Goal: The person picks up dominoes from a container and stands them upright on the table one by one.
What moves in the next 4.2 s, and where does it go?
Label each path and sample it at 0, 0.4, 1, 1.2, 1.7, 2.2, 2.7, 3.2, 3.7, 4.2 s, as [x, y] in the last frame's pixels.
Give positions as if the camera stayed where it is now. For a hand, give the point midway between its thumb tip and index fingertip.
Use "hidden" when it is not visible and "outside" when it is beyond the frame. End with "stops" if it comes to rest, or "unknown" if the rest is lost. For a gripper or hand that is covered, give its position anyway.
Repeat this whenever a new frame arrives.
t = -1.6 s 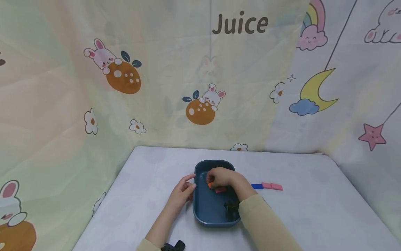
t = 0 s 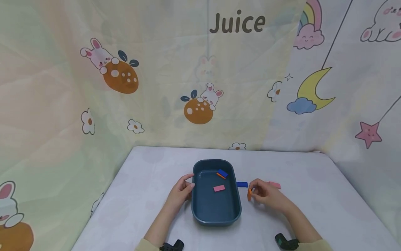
blue domino: [222, 173] [222, 173] [222, 173] [222, 173] [219, 176] [216, 179] [213, 181] [209, 178] [208, 180] [204, 191]
right hand: [252, 194] [253, 195] [254, 187] [249, 182] [221, 172] [209, 179] [204, 177] [207, 178] [207, 178] [205, 190]

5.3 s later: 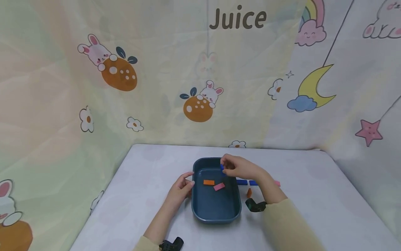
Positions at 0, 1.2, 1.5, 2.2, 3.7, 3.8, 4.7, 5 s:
blue domino: [222, 168] [259, 190] [259, 191] [259, 191] hidden hidden [259, 192] [259, 192]
right hand: [224, 170] [263, 191] [263, 192] [263, 191] [209, 174] [207, 175] [206, 185] [206, 183]

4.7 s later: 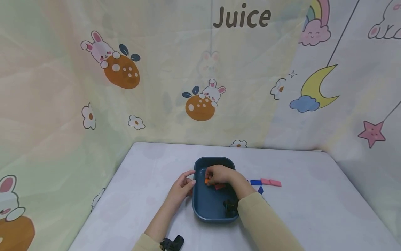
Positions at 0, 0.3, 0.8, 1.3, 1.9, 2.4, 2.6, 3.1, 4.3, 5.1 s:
orange domino: [208, 181] [208, 180] [213, 168] [237, 167] [266, 181] [270, 191] stops
right hand: [208, 184] [208, 182] [214, 171] [238, 167] [268, 182] [272, 190] [273, 191] [273, 185] [217, 180] [213, 187]

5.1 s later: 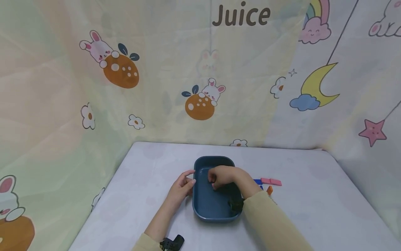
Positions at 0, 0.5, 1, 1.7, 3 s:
pink domino: [214, 185] [210, 185] [209, 178] [260, 170] [279, 190]
right hand: [213, 186] [209, 186] [210, 180] [261, 170] [284, 183]

